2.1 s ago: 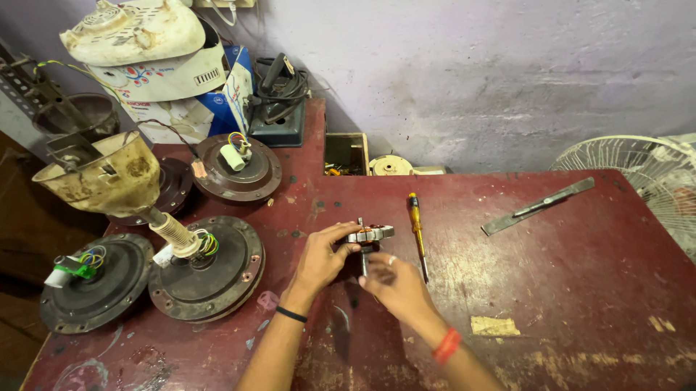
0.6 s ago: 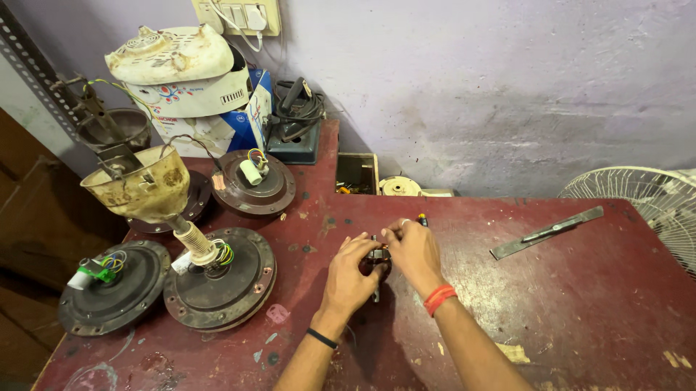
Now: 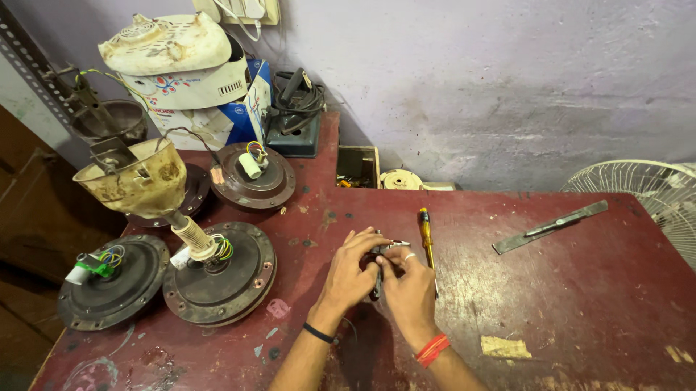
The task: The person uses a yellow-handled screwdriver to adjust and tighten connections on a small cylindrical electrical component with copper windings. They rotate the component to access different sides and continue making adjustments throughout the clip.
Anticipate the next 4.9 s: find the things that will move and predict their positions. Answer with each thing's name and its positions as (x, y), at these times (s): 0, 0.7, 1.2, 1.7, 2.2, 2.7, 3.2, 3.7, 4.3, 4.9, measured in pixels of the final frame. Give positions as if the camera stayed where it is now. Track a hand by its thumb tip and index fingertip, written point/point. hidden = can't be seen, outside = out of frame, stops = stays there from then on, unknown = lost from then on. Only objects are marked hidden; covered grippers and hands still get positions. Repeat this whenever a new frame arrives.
left hand: (371, 263)/(384, 239) (378, 265)/(384, 241) (381, 260)/(378, 241) (364, 256)/(372, 241) (371, 259)/(371, 242) (364, 279)/(348, 250) (360, 292)/(366, 292) (375, 255)/(383, 271) (374, 258)/(380, 273) (367, 256)/(377, 266)
right hand: (383, 258)/(385, 250) (381, 273)/(381, 271) (389, 374)/(381, 375) (373, 267)/(365, 268) (382, 353)/(385, 347) (382, 278)/(368, 266) (381, 280)/(375, 269) (391, 272)/(386, 252) (390, 262)/(385, 239) (385, 262)/(379, 234)

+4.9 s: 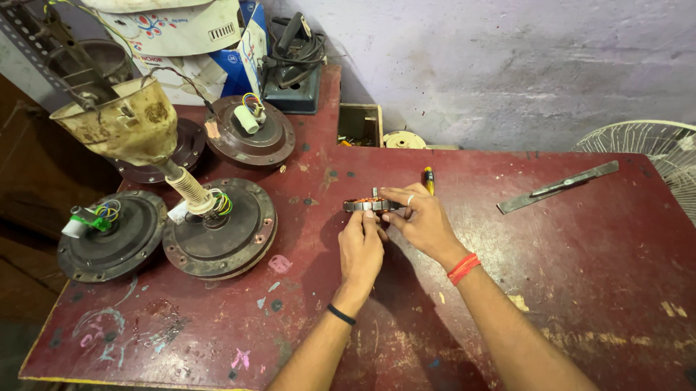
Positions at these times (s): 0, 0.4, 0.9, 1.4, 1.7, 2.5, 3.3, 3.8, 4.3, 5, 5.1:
left hand: (368, 212)/(378, 222) (376, 215)/(384, 227) (376, 229)/(382, 239) (377, 255)/(371, 263) (376, 216)/(382, 225) (370, 232)/(374, 235) (375, 284)/(375, 282) (372, 242)/(377, 249) (380, 211)/(383, 222) (372, 211)/(374, 223) (372, 211)/(375, 223)
right hand: (386, 218)/(381, 189) (386, 217)/(382, 193) (387, 216)/(385, 194) (385, 216)/(385, 195) (385, 217)/(383, 195) (384, 219)/(384, 199) (379, 232)/(374, 214) (383, 230)/(386, 221) (393, 226)/(386, 201) (391, 218)/(388, 197) (391, 218)/(387, 197)

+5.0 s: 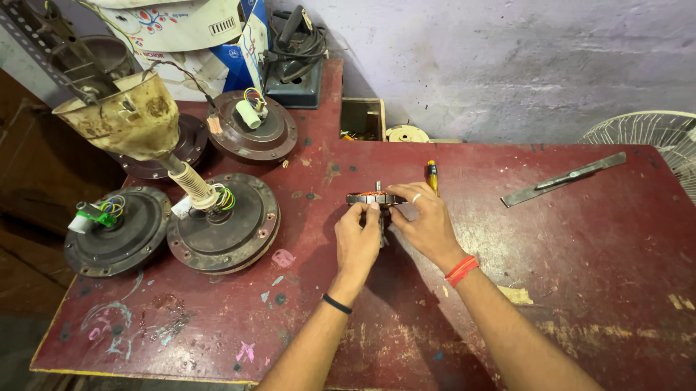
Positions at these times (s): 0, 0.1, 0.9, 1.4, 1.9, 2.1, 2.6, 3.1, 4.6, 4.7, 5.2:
left hand: (375, 203)/(377, 215) (374, 203)/(378, 215) (374, 206)/(381, 213) (378, 224)/(381, 236) (362, 272)/(365, 283) (364, 291)/(369, 300) (377, 213)/(385, 216) (364, 277)/(368, 287) (386, 207)/(391, 188) stops

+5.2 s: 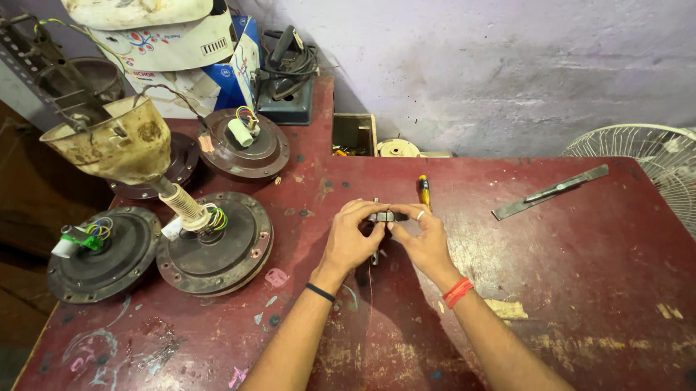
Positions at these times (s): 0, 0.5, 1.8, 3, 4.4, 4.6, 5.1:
fan stator with copper windings and metal shaft: (382, 217) (379, 218) (369, 223) (379, 224) stops
yellow-handled screwdriver: (424, 194) (424, 194) (424, 194) (449, 165) (421, 152) (413, 152) (385, 146)
left hand: (381, 224)/(385, 207) (380, 223)/(381, 209) (369, 228)/(366, 213) (383, 230)/(372, 218) (384, 230)/(371, 218) (383, 229)/(369, 217) (382, 229)/(365, 212)
right hand: (391, 227)/(392, 210) (390, 227)/(390, 210) (373, 231)/(373, 212) (405, 203)/(407, 195) (392, 206)/(390, 207) (387, 210)/(385, 208) (381, 208)/(380, 207)

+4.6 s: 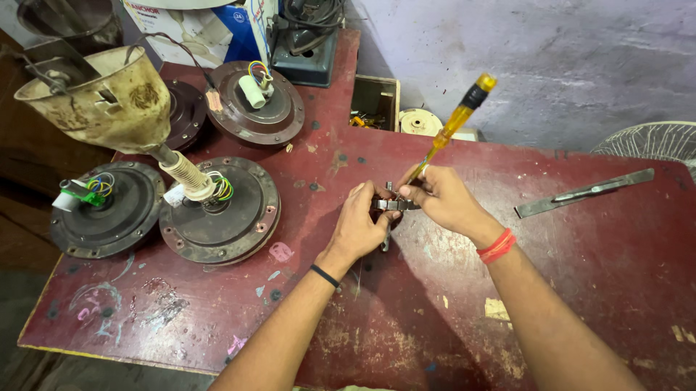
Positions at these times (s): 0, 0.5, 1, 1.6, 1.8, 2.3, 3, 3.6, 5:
yellow-handled screwdriver: (446, 134) (414, 124) (431, 115) (428, 123) (405, 122) (500, 265) (457, 267) (452, 269) (431, 279)
left hand: (395, 211)/(382, 197) (394, 211)/(378, 191) (394, 211)/(376, 190) (403, 213)/(395, 199) (403, 213)/(397, 199) (395, 218)/(405, 193) stops
right hand: (403, 191)/(401, 188) (395, 188)/(395, 186) (400, 174)/(399, 177) (408, 185)/(409, 185) (405, 185)/(406, 186) (424, 227)/(423, 217) (406, 219)/(410, 215) (406, 219)/(411, 216) (401, 223)/(408, 226)

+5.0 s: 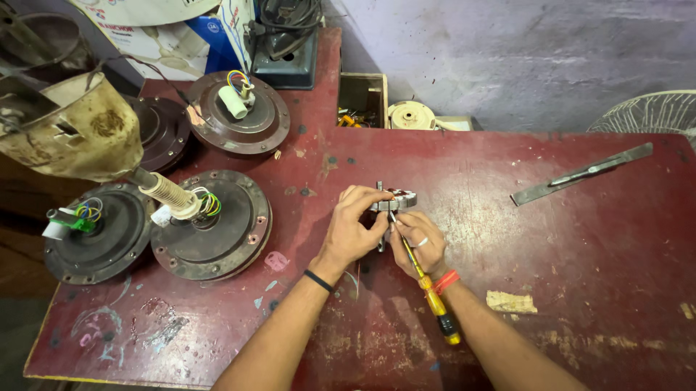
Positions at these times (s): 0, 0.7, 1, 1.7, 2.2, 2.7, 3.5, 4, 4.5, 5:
yellow-handled screwdriver: (424, 279) (487, 196) (481, 194) (446, 141) (404, 118) (415, 113) (401, 117) (384, 118) (379, 118) (455, 193)
left hand: (384, 214)/(389, 195) (387, 214)/(380, 197) (387, 218)/(379, 199) (388, 212)/(378, 191) (389, 213)/(371, 194) (387, 212)/(367, 196) (390, 211)/(371, 196) (386, 210)/(366, 194) (385, 213)/(364, 199) (379, 227)/(361, 202)
right hand: (391, 223)/(399, 226) (411, 189)/(408, 181) (411, 188)/(405, 178) (395, 189)/(407, 196) (386, 185)/(392, 187) (387, 174)/(395, 181) (390, 178)/(392, 182) (380, 184)/(387, 186) (379, 174)/(386, 182) (448, 235)/(457, 239)

